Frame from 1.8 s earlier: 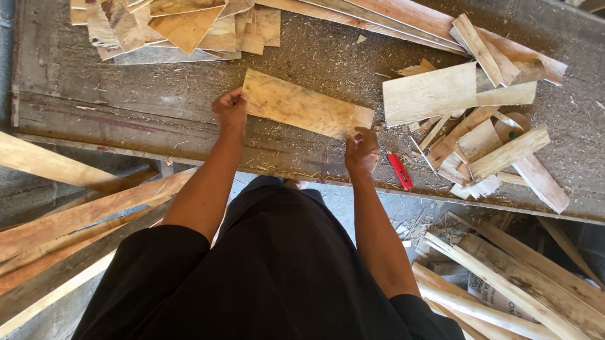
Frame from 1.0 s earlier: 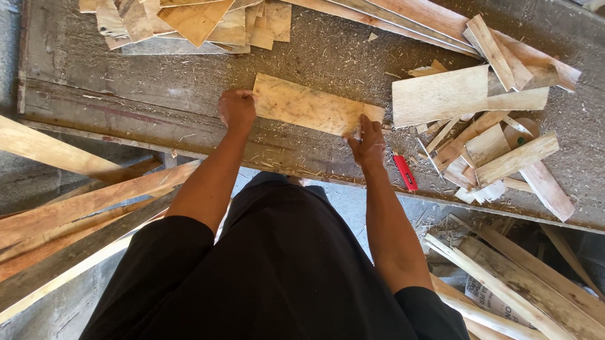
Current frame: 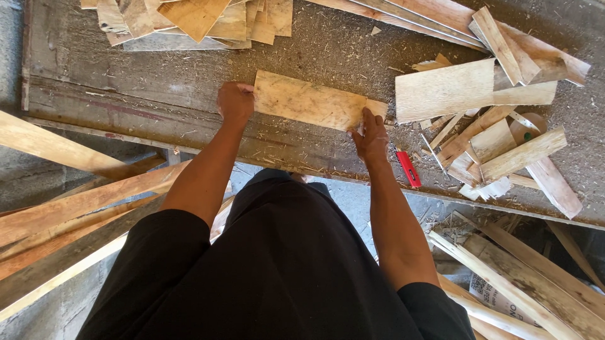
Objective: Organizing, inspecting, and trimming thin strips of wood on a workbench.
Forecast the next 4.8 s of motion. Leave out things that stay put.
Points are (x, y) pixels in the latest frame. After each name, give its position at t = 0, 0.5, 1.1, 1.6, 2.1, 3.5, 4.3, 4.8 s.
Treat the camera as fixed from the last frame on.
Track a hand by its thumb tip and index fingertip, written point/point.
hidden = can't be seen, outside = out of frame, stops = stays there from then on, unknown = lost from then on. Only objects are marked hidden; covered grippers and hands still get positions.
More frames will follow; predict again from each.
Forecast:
red utility knife: (408, 168) (408, 168) (408, 168) (408, 168) (408, 168) (410, 158) (384, 123) (373, 109)
left hand: (250, 93)/(252, 89) (246, 93)/(240, 80) (247, 93)/(239, 78) (247, 93)/(238, 77) (245, 92)/(238, 77) (348, 125)/(359, 115) (340, 120)/(354, 108) (349, 116)/(358, 104)
right hand: (349, 134)/(366, 108) (348, 133)/(366, 108) (349, 133)/(365, 108) (351, 132)/(365, 108) (351, 131)/(364, 109) (405, 165)/(417, 156) (380, 134)/(385, 117) (369, 123)/(377, 104)

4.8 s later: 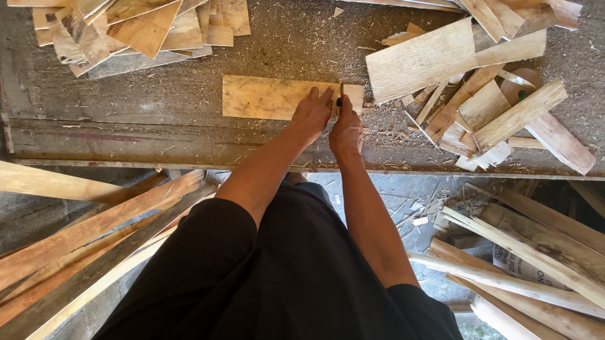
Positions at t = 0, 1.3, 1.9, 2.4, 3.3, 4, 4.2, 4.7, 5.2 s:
red utility knife: (340, 102) (334, 125) (334, 137) (339, 105) (335, 102) (336, 125) (335, 134) (343, 102) (337, 98)
left hand: (321, 112)/(329, 98) (319, 111)/(321, 105) (324, 114)/(319, 110) (320, 116)/(321, 110) (321, 118)/(322, 108) (324, 114)/(322, 107) (328, 113)/(323, 108) stops
right hand: (341, 117)/(346, 96) (339, 144)/(336, 122) (336, 156)/(337, 132) (342, 117)/(342, 102) (331, 114)/(336, 102) (339, 144)/(336, 125) (338, 151)/(336, 131) (346, 116)/(344, 102) (338, 110)/(340, 94)

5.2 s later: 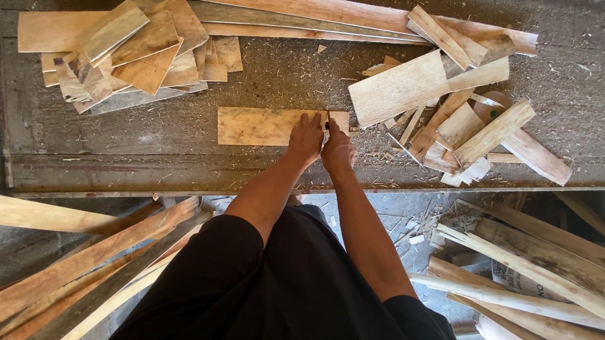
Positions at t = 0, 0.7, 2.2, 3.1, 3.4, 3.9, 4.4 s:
red utility knife: (328, 125) (328, 148) (328, 132) (332, 127) (330, 125) (328, 126) (326, 162)
right hand: (330, 135)/(331, 120) (334, 162)/(328, 149) (333, 143)/(330, 131) (335, 139)/(334, 127) (332, 133)/(331, 124) (332, 139)/(330, 126) (334, 172)/(328, 160)

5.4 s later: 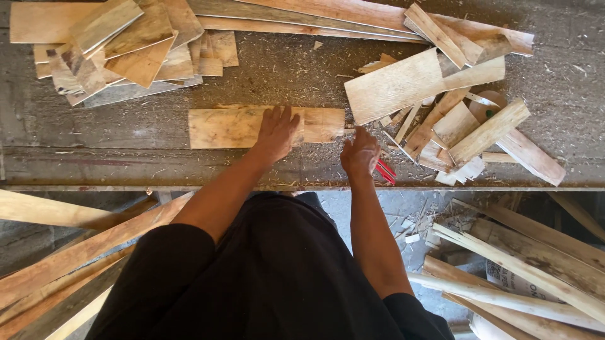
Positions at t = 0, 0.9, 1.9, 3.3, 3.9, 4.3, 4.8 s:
mottled rectangular wood strip: (246, 127) (229, 139) stops
wood strip with a ragged knotted end: (316, 124) (271, 126) (265, 129) (276, 134) (275, 130) (274, 131) (281, 131)
small square wood offcut: hidden hidden hidden (336, 122) (338, 129) (338, 128) (438, 126)
left hand: (287, 141)/(296, 113) (280, 161)/(281, 127) (279, 163)/(280, 128) (281, 155)/(276, 122) (282, 154)/(277, 122) (282, 154)/(277, 122) (293, 150)/(293, 118)
right hand: (346, 142)/(358, 130) (321, 124)/(352, 121) (322, 124)/(351, 121) (325, 129)/(341, 124) (327, 143)/(337, 135) (336, 139)/(345, 133) (412, 140)/(436, 140)

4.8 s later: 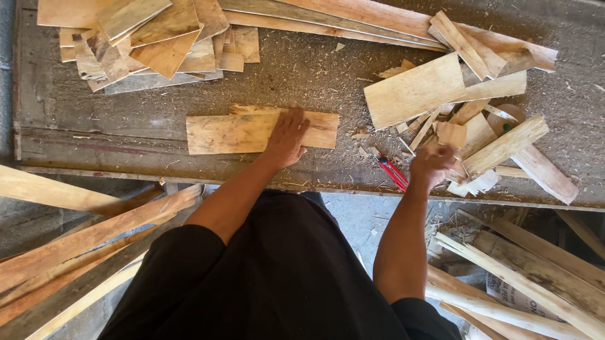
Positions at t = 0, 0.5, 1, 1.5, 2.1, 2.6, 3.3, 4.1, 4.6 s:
mottled rectangular wood strip: (242, 133) (237, 129) (233, 129) (233, 128) (231, 127) (231, 129) (231, 130) (234, 130) (246, 150)
wood strip with a ragged knotted end: (311, 127) (284, 110) (279, 109) (278, 108) (277, 107) (276, 108) (273, 109) (295, 118) (271, 115)
red utility knife: (391, 172) (385, 159) (337, 120) (332, 117) (331, 118) (334, 130) (329, 118) (373, 165) (362, 137)
left hand: (303, 149)/(307, 117) (303, 140)/(314, 111) (303, 134)/(318, 117) (302, 133)/(318, 115) (304, 132)/(319, 114) (304, 131)/(318, 118) (298, 135)/(315, 120) (241, 157)/(237, 107) (246, 165)/(244, 129)
right hand: (423, 147)/(447, 149) (383, 165)/(392, 156) (338, 131)/(340, 115) (336, 127)/(336, 113) (334, 138)/(331, 118) (340, 140)/(334, 128) (333, 127)/(331, 114) (344, 143)/(355, 133) (321, 137)/(317, 102)

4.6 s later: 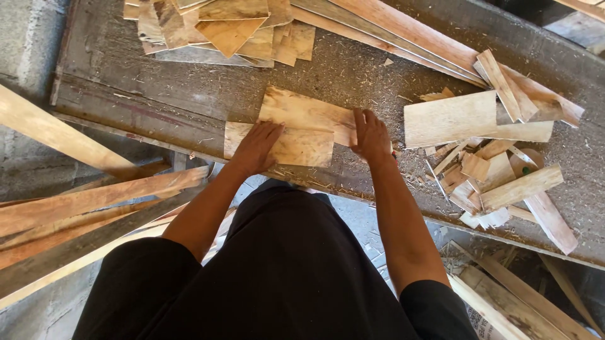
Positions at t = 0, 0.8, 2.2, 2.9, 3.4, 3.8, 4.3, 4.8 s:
mottled rectangular wood strip: (280, 145) (296, 143) stops
wood strip with a ragged knotted end: (310, 115) (355, 109) (361, 119) (359, 119) (358, 123) (361, 123) (359, 120) (354, 121)
bunch of short wood sheets: (217, 7) (217, 7) outside outside (217, 1) outside (170, 113) (165, 103)
left hand: (276, 160)/(283, 124) (309, 125)/(307, 129) (203, 5)/outside outside (230, 57)/(222, 8) (194, 19)/outside (161, 137)/(167, 118) (178, 110)/(168, 80)
right hand: (352, 146)/(356, 111) (370, 159)/(400, 132) (374, 172)/(405, 146) (372, 173)/(402, 145) (371, 174)/(402, 145) (373, 174)/(403, 145) (373, 170)/(402, 142) (371, 169)/(398, 139)

